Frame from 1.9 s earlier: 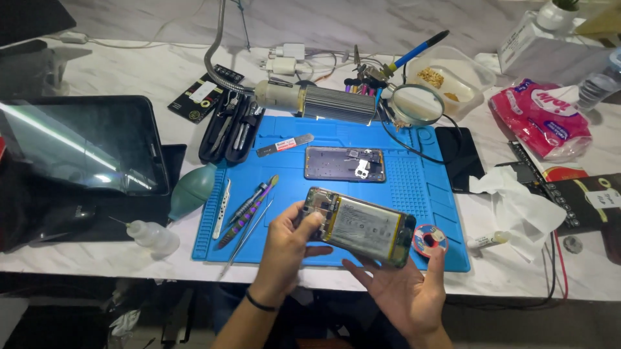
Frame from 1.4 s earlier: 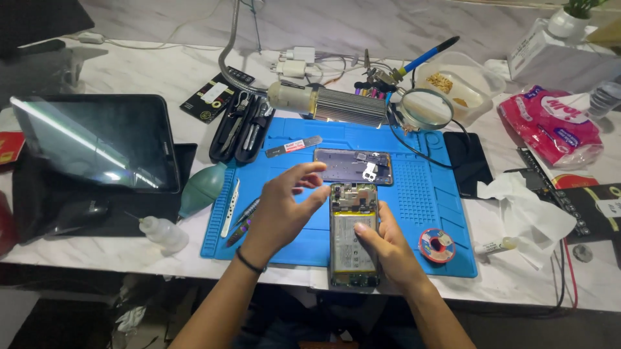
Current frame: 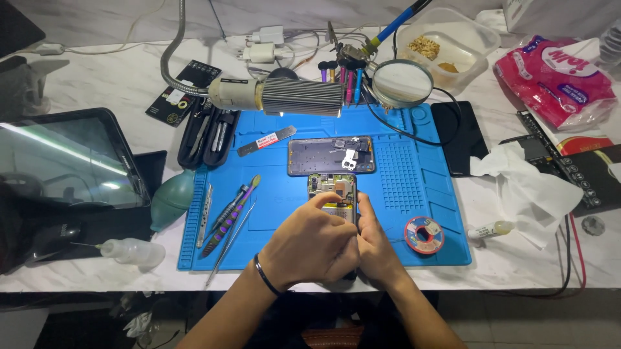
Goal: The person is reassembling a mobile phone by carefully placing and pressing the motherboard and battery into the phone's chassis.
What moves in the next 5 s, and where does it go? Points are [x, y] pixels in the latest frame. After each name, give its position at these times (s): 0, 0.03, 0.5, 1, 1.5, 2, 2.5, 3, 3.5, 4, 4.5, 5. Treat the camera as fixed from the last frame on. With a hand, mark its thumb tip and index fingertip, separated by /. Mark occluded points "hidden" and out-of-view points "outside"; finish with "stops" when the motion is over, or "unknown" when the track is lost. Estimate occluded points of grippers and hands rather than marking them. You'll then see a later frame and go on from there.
open phone with exposed battery and motherboard: [333, 225] [334, 225] [333, 226] [334, 229] [339, 233] [338, 234] [336, 241] [338, 234] [329, 234] stops
left hand: [351, 241]/[334, 256] [351, 240]/[334, 255] [362, 242]/[339, 254] [360, 247]/[344, 256] [329, 222]/[328, 253] [348, 248]/[337, 270] [352, 240]/[334, 257] [322, 246]/[313, 251] [356, 263]/[338, 257] [355, 263]/[347, 251] [354, 259]/[346, 248] [358, 256]/[342, 249]
right hand: [342, 228]/[341, 191] [344, 231]/[341, 192] [340, 223]/[344, 186] [341, 226]/[340, 189] [336, 228]/[330, 196] [337, 222]/[331, 194] [342, 239]/[333, 195] [341, 222]/[337, 198] [335, 228]/[331, 199] [335, 229]/[331, 197] [332, 227]/[328, 194] [334, 232]/[333, 196]

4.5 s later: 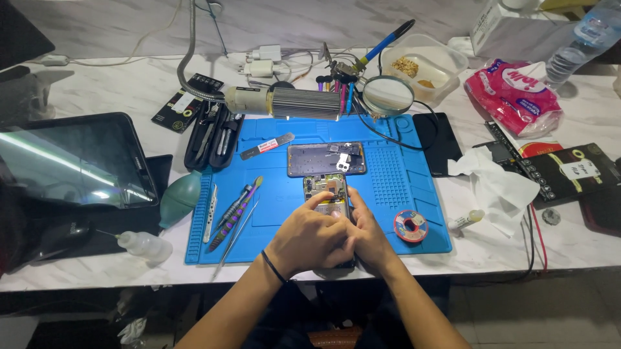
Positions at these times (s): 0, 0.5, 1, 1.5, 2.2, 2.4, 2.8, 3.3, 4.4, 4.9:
left hand: [352, 243]/[345, 234] [356, 239]/[342, 234] [331, 212]/[329, 198] [334, 205]/[336, 197] [336, 206]/[334, 201] [337, 205]/[335, 199] [337, 202]/[335, 200] [336, 205]/[333, 194] [355, 218]/[335, 231] [361, 242]/[336, 243]

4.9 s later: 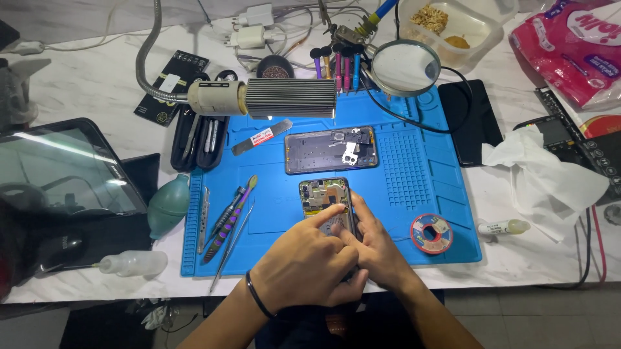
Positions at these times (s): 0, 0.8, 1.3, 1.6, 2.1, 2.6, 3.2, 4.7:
left hand: [365, 271]/[336, 267] [369, 252]/[343, 250] [326, 268]/[304, 281] [339, 266]/[311, 276] [350, 265]/[324, 255] [347, 265]/[326, 252] [343, 268]/[313, 267] [350, 264]/[323, 266]
right hand: [332, 225]/[329, 188] [346, 238]/[339, 186] [339, 222]/[335, 191] [338, 223]/[336, 189] [335, 224]/[333, 190] [334, 228]/[331, 191] [340, 221]/[337, 188] [339, 220]/[338, 187]

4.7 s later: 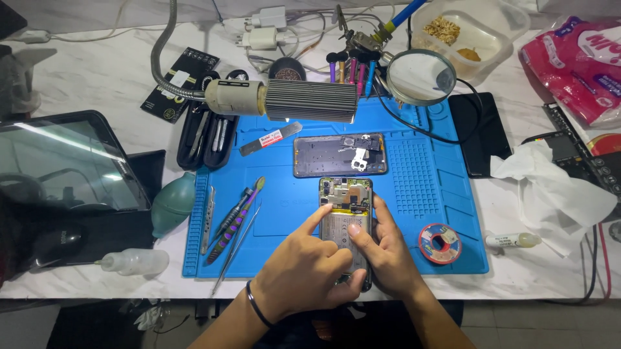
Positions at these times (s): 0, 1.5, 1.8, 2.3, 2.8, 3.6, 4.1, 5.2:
open phone with exposed battery and motherboard: [345, 232] [335, 216] [336, 216] [333, 219] [331, 220] [334, 221] [338, 220] [317, 229]
left hand: [362, 270]/[333, 271] [323, 200]/[323, 186] [325, 198]/[325, 186] [333, 226]/[313, 233] [330, 238]/[304, 245] [331, 223]/[326, 213] [333, 221]/[330, 196] [346, 265]/[312, 192]
right hand: [351, 225]/[349, 191] [338, 210]/[343, 179] [340, 209]/[344, 180] [339, 211]/[341, 182] [336, 213]/[338, 184] [339, 212]/[340, 182] [344, 211]/[346, 179] [365, 254]/[354, 229]

